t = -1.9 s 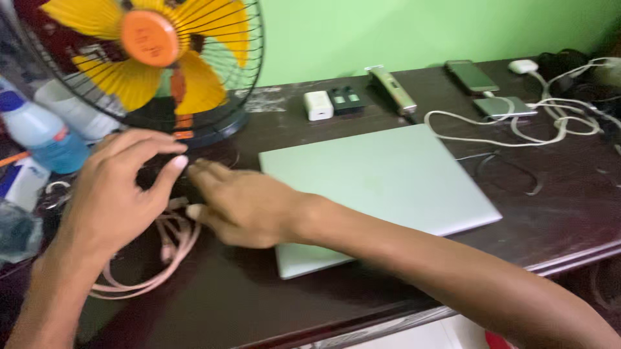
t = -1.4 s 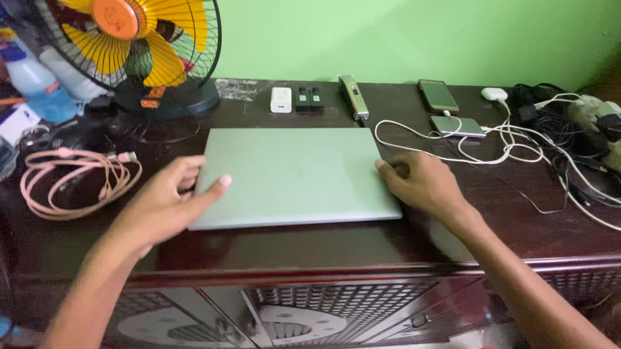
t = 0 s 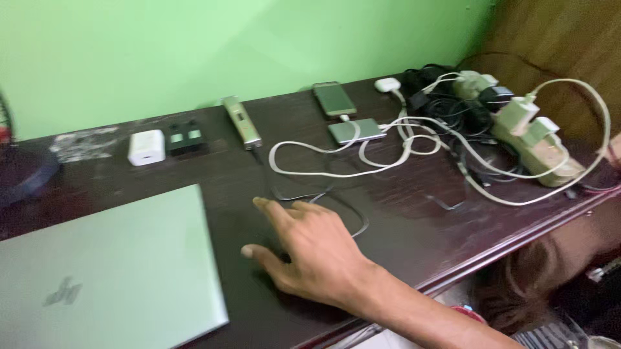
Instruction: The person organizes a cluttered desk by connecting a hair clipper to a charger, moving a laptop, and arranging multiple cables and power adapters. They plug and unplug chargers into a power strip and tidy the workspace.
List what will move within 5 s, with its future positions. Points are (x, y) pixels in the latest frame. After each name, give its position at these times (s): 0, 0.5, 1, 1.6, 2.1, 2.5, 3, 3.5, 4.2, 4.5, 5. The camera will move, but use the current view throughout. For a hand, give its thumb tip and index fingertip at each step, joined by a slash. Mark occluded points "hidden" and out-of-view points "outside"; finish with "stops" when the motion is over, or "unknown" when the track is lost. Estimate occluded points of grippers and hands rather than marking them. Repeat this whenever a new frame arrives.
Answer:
white charger with black stripe: (487, 82) (487, 82) (487, 82) (487, 82) (487, 82) (487, 82) (487, 82) (487, 82) (497, 84) (494, 85) (502, 73)
short white USB cable: hidden (453, 78) (453, 78) (453, 78) (453, 78) (453, 78) (453, 78) (453, 78) (453, 78) (453, 78) (467, 68)
right hand: (251, 251)/(262, 199) (485, 183)/(488, 139) (495, 172)/(508, 134) (494, 183)/(505, 145) (512, 180)/(521, 141) (557, 175)/(572, 141) (607, 65)/(595, 52) (530, 62)/(515, 57) (514, 84)/(503, 69) (510, 87)/(502, 75) (519, 75)/(508, 64)

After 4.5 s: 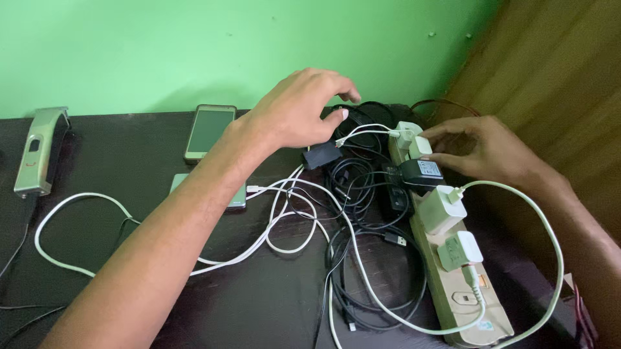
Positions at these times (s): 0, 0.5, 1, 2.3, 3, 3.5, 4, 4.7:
black rectangular battery: (321, 155) (321, 155) (339, 149) (93, 214) (102, 251) (69, 234) (62, 243) (91, 247)
white charger with black stripe: (420, 147) (427, 134) (434, 118) (192, 274) (146, 304) (122, 302) (124, 305) (137, 346)
short white USB cable: (365, 132) (378, 120) (381, 104) (181, 153) (180, 197) (130, 195) (147, 207) (193, 223)
left hand: (341, 114)/(354, 99) (342, 113)/(353, 99) (335, 161)/(321, 138) (80, 239)/(107, 211) (63, 239)/(104, 244) (18, 219)/(71, 239) (0, 230)/(54, 245) (56, 275)/(62, 251)
right hand: (426, 161)/(423, 139) (435, 147)/(428, 126) (443, 132)/(432, 106) (178, 226)/(175, 231) (109, 254)/(126, 251) (98, 276)/(101, 248) (113, 288)/(88, 232) (110, 251)/(118, 251)

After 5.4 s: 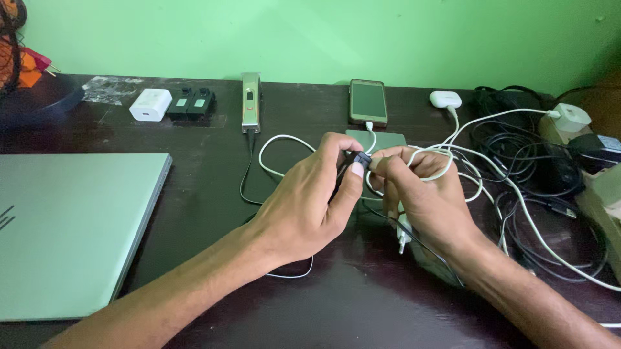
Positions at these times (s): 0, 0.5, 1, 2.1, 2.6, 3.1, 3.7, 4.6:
black rectangular battery: (358, 161) (294, 134) (297, 141) (338, 167) (318, 136) (243, 98) (203, 91) (199, 90)
white charger with black stripe: (404, 228) (420, 256) hidden (387, 236) stops
short white USB cable: (441, 152) (390, 174) (330, 211) (323, 201) stops
left hand: (359, 170)/(353, 151) (287, 101)/(312, 122) (290, 110)/(312, 130) (346, 165)/(345, 153) (314, 115)/(321, 120) (238, 75)/(242, 76) (145, 77)/(136, 74) (155, 81)/(141, 77)
right hand: (380, 161)/(371, 170) (352, 219)/(349, 218) (318, 262)/(332, 250) (358, 182)/(354, 161) (343, 167)/(346, 143) (262, 130)/(269, 71) (218, 112)/(220, 71) (204, 113)/(207, 73)

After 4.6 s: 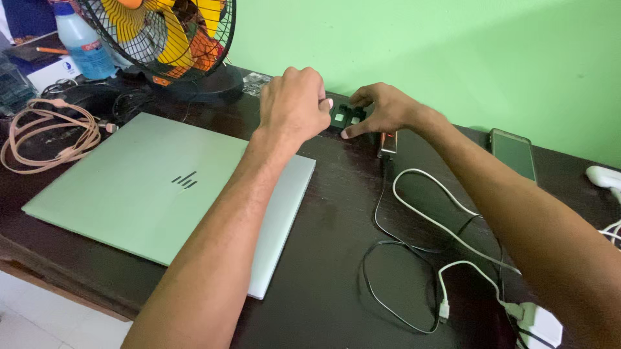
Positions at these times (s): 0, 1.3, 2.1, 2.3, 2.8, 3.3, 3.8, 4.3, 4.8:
black rectangular battery: (356, 119) (390, 136) stops
white charger with black stripe: (539, 328) (538, 335) (570, 247) (556, 294) (572, 244) (520, 265) (523, 229) (505, 187) (499, 176)
short white USB cable: (464, 263) (486, 278) (562, 166) (526, 212) (569, 158) (556, 172) outside (594, 195) (579, 198)
left hand: (327, 105)/(317, 99) (508, 303)/(487, 279) (525, 177)/(526, 170) (518, 185)/(522, 185) (530, 195)/(534, 168) (520, 199)/(518, 185) (539, 245)/(523, 227) (513, 187)/(513, 184) (510, 171)/(504, 174)
right hand: (348, 139)/(356, 102) outside/(528, 314) (591, 244)/(579, 242) (555, 293)/(549, 279) (593, 240)/(571, 228) (539, 265)/(530, 200) (572, 219)/(555, 208) (546, 228)/(535, 218) (516, 258)/(529, 199)

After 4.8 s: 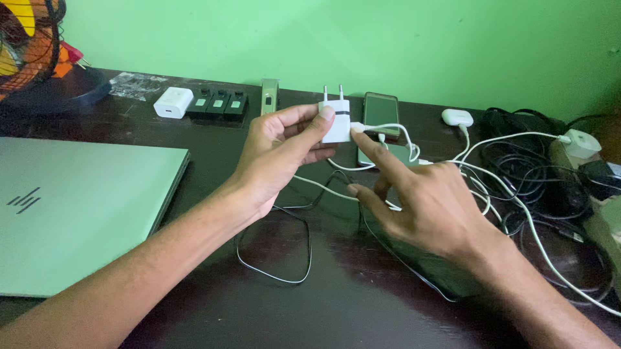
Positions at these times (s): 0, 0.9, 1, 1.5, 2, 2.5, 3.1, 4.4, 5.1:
white charger with black stripe: (335, 121) (353, 139) (353, 139) (356, 143) (319, 105) (307, 150) (306, 151) (324, 167) (306, 144)
short white USB cable: (398, 127) (379, 149) (382, 152) (396, 158) (416, 139) (410, 140) (378, 102) (363, 124) (357, 113)
left hand: (328, 113)/(337, 118) (346, 132)/(355, 115) (347, 132)/(357, 113) (350, 133)/(361, 116) (321, 101)/(326, 83) (313, 108)/(336, 119) (335, 115)/(339, 137) (361, 165)/(364, 147) (355, 156)/(345, 135)
right hand: (363, 192)/(362, 137) (370, 169)/(375, 135) (372, 170)/(374, 139) (378, 167)/(381, 145) (392, 142)/(399, 128) (390, 156)/(378, 138) (400, 146)/(397, 133) (370, 176)/(365, 173) (366, 183)/(364, 177)

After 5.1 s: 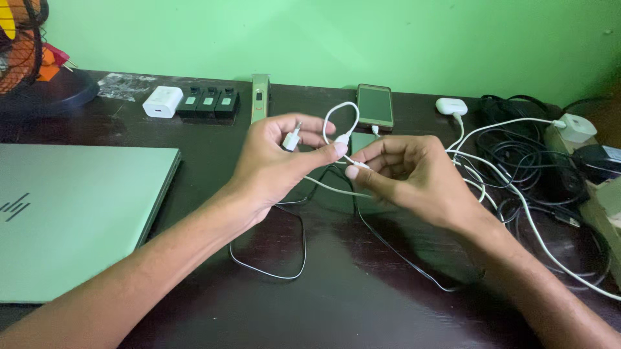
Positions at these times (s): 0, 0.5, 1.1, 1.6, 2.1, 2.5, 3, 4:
white charger with black stripe: (291, 141) (300, 150) (308, 163) (314, 170) (312, 168) (247, 143) (232, 126) (202, 92)
short white USB cable: (343, 106) (333, 115) (332, 138) (329, 153) (312, 136) (170, 86) (60, 128) hidden
left hand: (341, 150)/(331, 129) (345, 159)/(345, 146) (350, 176)/(350, 165) (353, 192)/(337, 180) (345, 180)/(320, 180) (245, 162)/(227, 145) (52, 25)/(19, 33) (201, 57)/(221, 81)
right hand: (355, 177)/(354, 171) (374, 142)/(361, 131) (355, 162)/(350, 149) (359, 168)/(359, 162) (360, 144)/(367, 135) (275, 88)/(282, 83) (111, 105)/(118, 101) (264, 155)/(265, 143)

